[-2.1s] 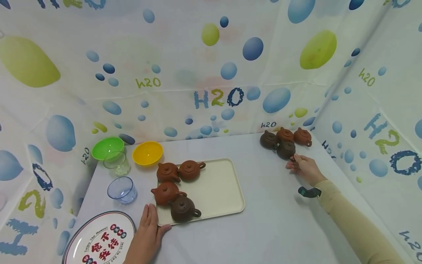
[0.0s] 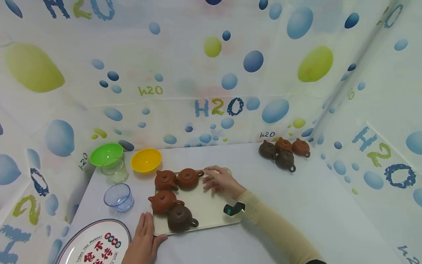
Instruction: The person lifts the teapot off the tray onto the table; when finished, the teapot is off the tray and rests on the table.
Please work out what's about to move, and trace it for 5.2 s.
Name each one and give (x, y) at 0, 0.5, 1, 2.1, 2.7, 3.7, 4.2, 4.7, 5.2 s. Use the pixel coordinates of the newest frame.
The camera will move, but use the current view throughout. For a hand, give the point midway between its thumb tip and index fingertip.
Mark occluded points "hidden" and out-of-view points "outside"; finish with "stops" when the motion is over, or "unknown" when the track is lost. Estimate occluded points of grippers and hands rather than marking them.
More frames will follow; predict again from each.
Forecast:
reddish-brown clay teapot: (188, 179) (189, 181) (190, 180) (190, 177) (203, 183) (242, 199) (270, 202) (297, 194) (313, 181)
right hand: (200, 172) (192, 186) (190, 189) (191, 187) (205, 194) (242, 210) (271, 212) (298, 203) (312, 189)

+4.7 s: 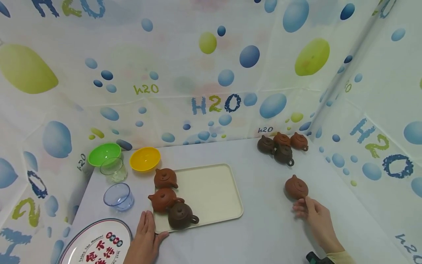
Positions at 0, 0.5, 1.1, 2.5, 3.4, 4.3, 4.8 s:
reddish-brown clay teapot: (296, 188) (311, 175) (303, 156) stops
right hand: (297, 198) (311, 183) (304, 162) (302, 159) (285, 173) (214, 201) (187, 220)

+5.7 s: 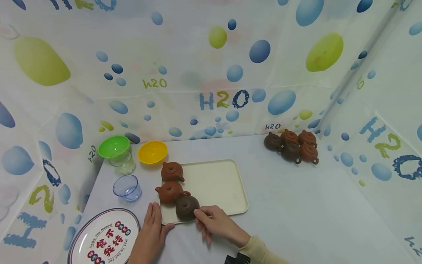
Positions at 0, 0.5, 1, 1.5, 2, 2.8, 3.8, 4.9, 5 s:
dark brown clay teapot: (187, 208) (187, 209) (189, 208) (200, 208) (220, 204) (253, 194) (276, 160) (277, 157) (277, 157)
right hand: (191, 220) (191, 220) (195, 220) (207, 220) (226, 218) (256, 206) (276, 169) (277, 163) (278, 163)

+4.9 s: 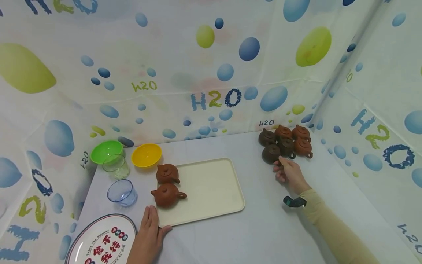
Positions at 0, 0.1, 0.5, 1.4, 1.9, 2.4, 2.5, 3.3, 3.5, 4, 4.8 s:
smooth round red clay teapot: (167, 195) (167, 195) (167, 195) (167, 195) (167, 195) (167, 195) (167, 195) (167, 196) (167, 195) (166, 198) (192, 207)
right hand: (272, 160) (272, 160) (277, 161) (239, 175) (203, 187) (180, 190) (179, 191) (174, 197) (174, 198) (174, 198) (202, 208)

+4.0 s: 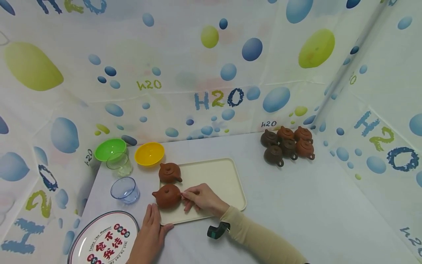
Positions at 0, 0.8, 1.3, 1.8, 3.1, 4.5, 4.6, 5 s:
smooth round red clay teapot: (168, 197) (194, 205) (217, 206) (250, 203) (296, 170) (292, 165) stops
right hand: (176, 197) (203, 207) (226, 211) (259, 210) (300, 179) (293, 174) (294, 175) (296, 175)

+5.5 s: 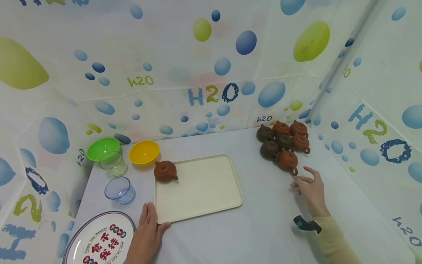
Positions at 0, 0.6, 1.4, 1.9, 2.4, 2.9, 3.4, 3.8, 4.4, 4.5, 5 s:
reddish-brown teapot with ridged lid: (165, 171) (165, 171) (165, 171) (165, 171) (165, 171) (165, 171) (166, 171) (161, 173) (165, 180) (169, 183) (188, 190)
right hand: (294, 170) (246, 164) (189, 170) (168, 177) (166, 176) (167, 177) (167, 177) (163, 179) (169, 186) (173, 189) (194, 197)

